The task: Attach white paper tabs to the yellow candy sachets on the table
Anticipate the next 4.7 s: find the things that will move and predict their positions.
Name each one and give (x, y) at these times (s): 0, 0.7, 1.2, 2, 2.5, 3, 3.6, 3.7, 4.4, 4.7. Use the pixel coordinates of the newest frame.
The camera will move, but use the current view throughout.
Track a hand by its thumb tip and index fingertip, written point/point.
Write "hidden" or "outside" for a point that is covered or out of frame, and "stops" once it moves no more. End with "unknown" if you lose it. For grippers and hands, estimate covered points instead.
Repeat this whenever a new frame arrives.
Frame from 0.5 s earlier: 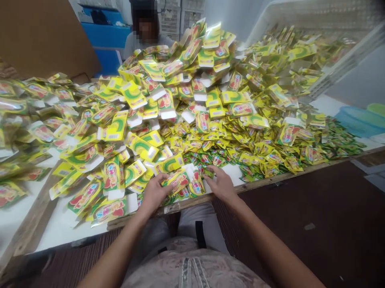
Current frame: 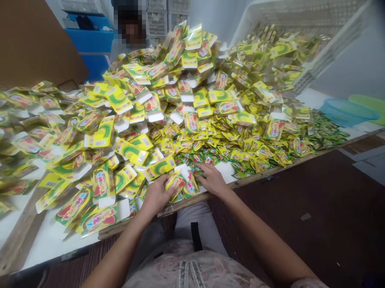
yellow candy carton with white flap: (176, 182) (178, 182) (173, 185) (165, 190) (165, 194) (168, 194) (168, 197) (167, 196) hidden hidden
left hand: (176, 187)/(172, 183) (182, 181)/(181, 176) (175, 182)/(174, 178) (168, 182)/(165, 175) (169, 187)/(167, 180) (171, 187)/(170, 182) (171, 182)/(170, 180) (171, 183)/(169, 177) unknown
right hand: (200, 174)/(195, 164) (200, 169)/(198, 166) (188, 170)/(190, 162) (205, 137)/(202, 136) (183, 180)/(189, 178) (179, 184)/(181, 188) (170, 192)/(170, 194) (172, 190)/(171, 192) (204, 164)/(199, 155) (211, 164)/(214, 163)

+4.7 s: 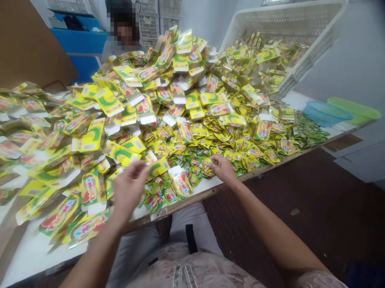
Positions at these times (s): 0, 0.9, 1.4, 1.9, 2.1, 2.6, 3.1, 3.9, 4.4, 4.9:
yellow candy carton with white flap: (181, 183) (179, 183) (176, 188) (174, 187) (175, 188) (177, 184) (189, 180) (183, 185) (170, 190) (166, 194)
left hand: (149, 167)/(146, 163) (178, 182)/(171, 185) (178, 182)/(174, 185) (177, 178)/(173, 181) (177, 177)/(173, 180) (178, 186)/(169, 194) (188, 181)/(177, 177) (185, 179)/(177, 178) (177, 181)/(172, 177) (170, 182)/(169, 179)
right hand: (204, 164)/(207, 164) (207, 174)/(209, 174) (179, 185)/(179, 182) (181, 178)/(181, 173) (178, 178)/(179, 176) (206, 171)/(206, 172) (200, 156)/(200, 156) (195, 169)/(193, 167) (181, 173)/(184, 174) (178, 177)/(180, 175)

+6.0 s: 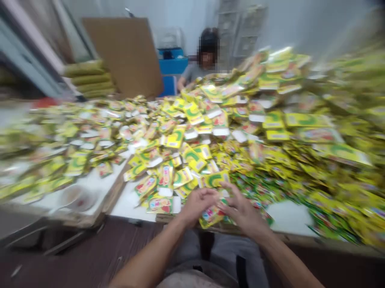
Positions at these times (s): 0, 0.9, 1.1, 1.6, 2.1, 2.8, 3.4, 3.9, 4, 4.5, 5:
yellow carton with green swirl: (215, 180) (210, 184) (212, 191) (210, 196) (216, 202) (217, 204) (217, 206) (214, 200) (211, 200) (212, 207) (216, 211)
small green candy sachet: hidden hidden hidden hidden hidden (256, 203) (241, 199) (244, 203) (249, 202) (239, 202) (233, 193)
right hand: (217, 202)/(216, 185) (215, 199)/(213, 191) (237, 168)/(236, 164) (235, 174)/(237, 172) (258, 198)/(261, 196) (255, 200)/(258, 199) (240, 198)/(241, 204) (235, 200)/(236, 201) (239, 199)/(241, 201) (233, 198)/(234, 198) (229, 193)/(233, 194)

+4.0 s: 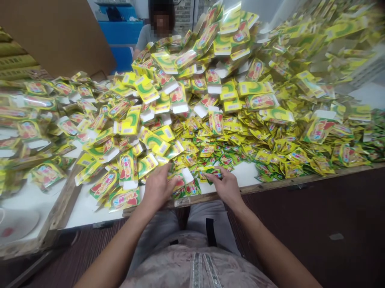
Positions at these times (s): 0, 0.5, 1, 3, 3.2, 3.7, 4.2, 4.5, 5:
yellow carton with green swirl: (181, 181) (182, 187) (185, 190) hidden hidden hidden hidden hidden hidden
small green candy sachet: (212, 174) (204, 176) (197, 170) hidden hidden hidden hidden hidden hidden
small yellow candy sachets: hidden hidden hidden (214, 151) (222, 162) (211, 176) (198, 186) (193, 192) (198, 188)
left hand: (181, 180)/(176, 169) (185, 181)/(178, 181) (190, 184)/(186, 176) (161, 157)/(157, 163) (200, 168)/(194, 174) (206, 180)/(201, 172) (194, 176)/(193, 182) (194, 191)/(188, 188) (122, 209)/(123, 192)
right hand: (203, 173)/(206, 174) (198, 174)/(199, 173) (193, 171)/(197, 170) (211, 153)/(212, 151) (218, 164)/(219, 162) (212, 172)/(211, 170) (198, 183)/(203, 174) (192, 188)/(192, 180) (193, 187)/(196, 184)

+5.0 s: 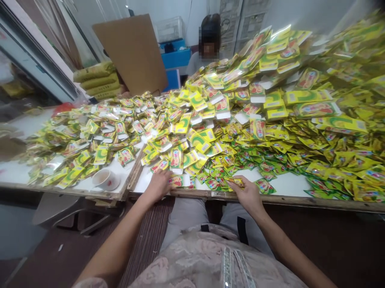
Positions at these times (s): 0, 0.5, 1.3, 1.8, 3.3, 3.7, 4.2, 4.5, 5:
yellow candy carton with white flap: (174, 182) (196, 176) (217, 175) (218, 173) hidden hidden hidden hidden hidden
yellow candy carton with white flap: (257, 130) (257, 130) (257, 130) (257, 130) (255, 133) (214, 170) (220, 174) (219, 178) (211, 178)
small yellow candy sachets: (235, 183) (238, 174) (232, 161) (231, 163) hidden hidden hidden hidden hidden
left hand: (171, 186)/(172, 174) (195, 181)/(192, 176) (218, 174)/(218, 168) (223, 170)/(223, 166) (181, 134)/(176, 135) (218, 167)/(213, 165) (222, 170)/(218, 166) (223, 171)/(221, 171) (215, 170)/(210, 170)
right hand: (230, 180)/(232, 180) (229, 173)/(229, 171) (225, 164)/(227, 163) (227, 163)/(230, 168) (248, 139)/(260, 131) (229, 161)/(230, 154) (239, 158)/(245, 162) (228, 167)/(234, 169) (233, 174)/(234, 168)

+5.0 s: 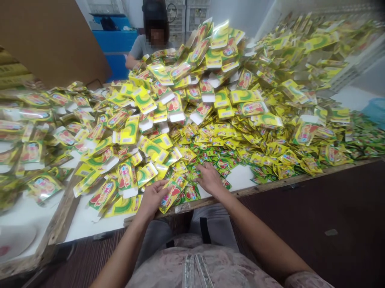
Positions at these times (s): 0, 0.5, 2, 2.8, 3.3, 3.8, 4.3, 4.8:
small yellow candy sachet: hidden hidden hidden hidden (190, 156) (195, 154) (196, 174) (187, 181)
left hand: (174, 187)/(170, 185) (177, 186)/(175, 183) (181, 187)/(180, 181) (179, 193)/(179, 189) (126, 159)/(122, 157) (170, 178)/(166, 178) (203, 177)/(196, 174) (193, 184)/(185, 181)
right hand: (195, 179)/(195, 172) (186, 178)/(198, 178) (189, 182)/(193, 184) (178, 183)/(180, 177) (191, 157)/(193, 155) (195, 154)/(199, 151) (216, 170)/(221, 173) (206, 177)/(211, 174)

